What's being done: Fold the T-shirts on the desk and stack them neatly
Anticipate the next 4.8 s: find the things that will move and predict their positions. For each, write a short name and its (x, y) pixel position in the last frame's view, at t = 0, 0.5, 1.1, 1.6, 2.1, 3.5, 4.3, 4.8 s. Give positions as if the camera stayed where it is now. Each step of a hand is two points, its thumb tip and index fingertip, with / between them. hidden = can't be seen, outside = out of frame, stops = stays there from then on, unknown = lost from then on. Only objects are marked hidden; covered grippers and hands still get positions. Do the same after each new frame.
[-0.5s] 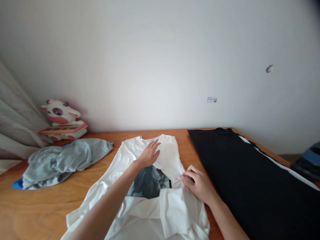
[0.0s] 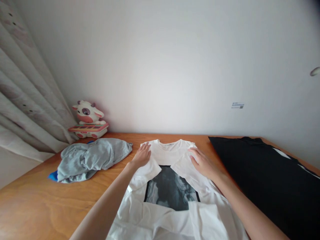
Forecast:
white T-shirt with dark print: (170, 195) (172, 195) (169, 190) (171, 191) (170, 201) (172, 197) (171, 197) (174, 206)
left hand: (149, 152)/(150, 146) (154, 147)/(153, 143) (152, 166)/(155, 164) (124, 225)/(134, 192) (112, 193)/(113, 198) (120, 179)/(121, 174) (115, 220)/(117, 216) outside
right hand: (192, 156)/(187, 151) (184, 147)/(185, 143) (187, 160)/(186, 159) (214, 218)/(203, 185) (228, 207)/(213, 199) (222, 179)/(227, 177) (245, 235)/(228, 201) unknown

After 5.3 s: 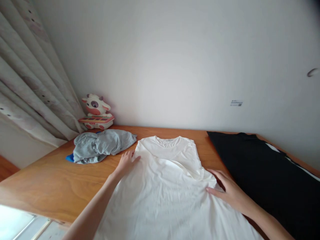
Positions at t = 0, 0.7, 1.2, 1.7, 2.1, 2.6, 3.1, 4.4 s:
white T-shirt with dark print: (170, 191) (178, 183) (179, 180) (175, 178) (180, 180) (179, 185) (178, 179) (177, 167)
left hand: (142, 156)/(140, 153) (147, 147)/(143, 145) (145, 156)/(145, 154) (138, 138)/(137, 135) (141, 144)/(140, 142) (141, 151)/(140, 153) (136, 137)/(135, 138) (159, 144)/(160, 141)
right hand: (210, 186)/(210, 175) (219, 168)/(224, 174) (217, 175)/(218, 177) (221, 166)/(222, 162) (221, 163)/(227, 162) (227, 162)/(225, 156) (227, 154)/(225, 155) (199, 148)/(200, 145)

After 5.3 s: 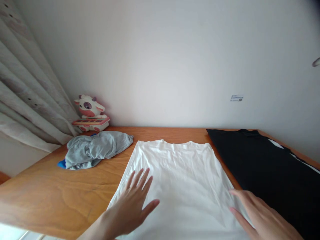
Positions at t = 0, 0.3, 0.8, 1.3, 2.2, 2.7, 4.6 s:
white T-shirt with dark print: (176, 187) (175, 187) (177, 187) (175, 186) (175, 199) (176, 196) (268, 182)
left hand: (154, 205)/(155, 179) (170, 157)/(166, 152) (152, 153)/(150, 146) (152, 152)/(153, 148) (163, 162)/(164, 155) (141, 146)/(141, 146) unknown
right hand: (230, 210)/(227, 198) (180, 160)/(180, 159) (195, 152)/(199, 146) (189, 154)/(189, 150) (175, 162)/(177, 155) (201, 149)/(198, 151) (293, 163)/(282, 162)

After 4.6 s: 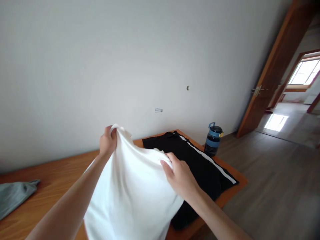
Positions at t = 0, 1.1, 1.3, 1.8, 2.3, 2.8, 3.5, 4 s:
white T-shirt with dark print: (134, 190) (184, 170) (178, 169) (171, 166) (128, 178) stops
right hand: (163, 162)/(163, 161) (206, 159)/(207, 158) (183, 156)/(181, 152) (170, 148)/(171, 144) (163, 159)/(165, 160) (121, 186)/(118, 184) (103, 189)/(110, 183) (106, 187)/(112, 181)

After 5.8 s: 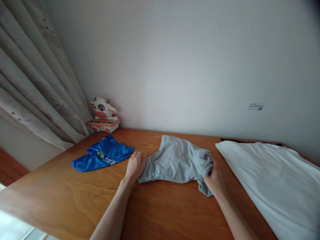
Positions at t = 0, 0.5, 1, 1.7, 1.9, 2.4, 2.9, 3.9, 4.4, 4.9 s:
gray T-shirt: (178, 161) (184, 165) (184, 169) (186, 167) (182, 168) (179, 169) (182, 164) (179, 184) (178, 183) (178, 186)
left hand: (144, 158)/(146, 154) (158, 160)/(160, 157) (161, 159)/(150, 148) (145, 153)/(144, 148) (148, 153)/(144, 147) (162, 163)/(162, 162) (150, 153)/(148, 152) (152, 193)/(150, 189) (155, 157)/(152, 158) unknown
right hand: (204, 165)/(206, 157) (206, 163)/(201, 163) (197, 166)/(206, 154) unknown

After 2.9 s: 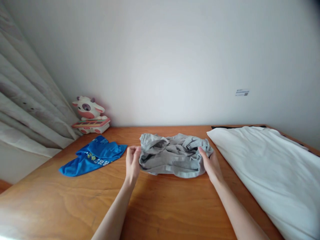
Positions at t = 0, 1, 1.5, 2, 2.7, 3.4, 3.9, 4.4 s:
gray T-shirt: (175, 155) (174, 175) (173, 176) (173, 176) (168, 182) (167, 189) (167, 187) (171, 174)
left hand: (141, 149)/(140, 148) (145, 188)/(143, 185) (147, 152)/(145, 154) unknown
right hand: (197, 149)/(202, 144) (232, 147)/(231, 145) (214, 153)/(224, 155) (224, 161)/(231, 156) (199, 155)/(201, 154) (213, 166)/(206, 165) (212, 156)/(210, 160) (186, 132)/(185, 129)

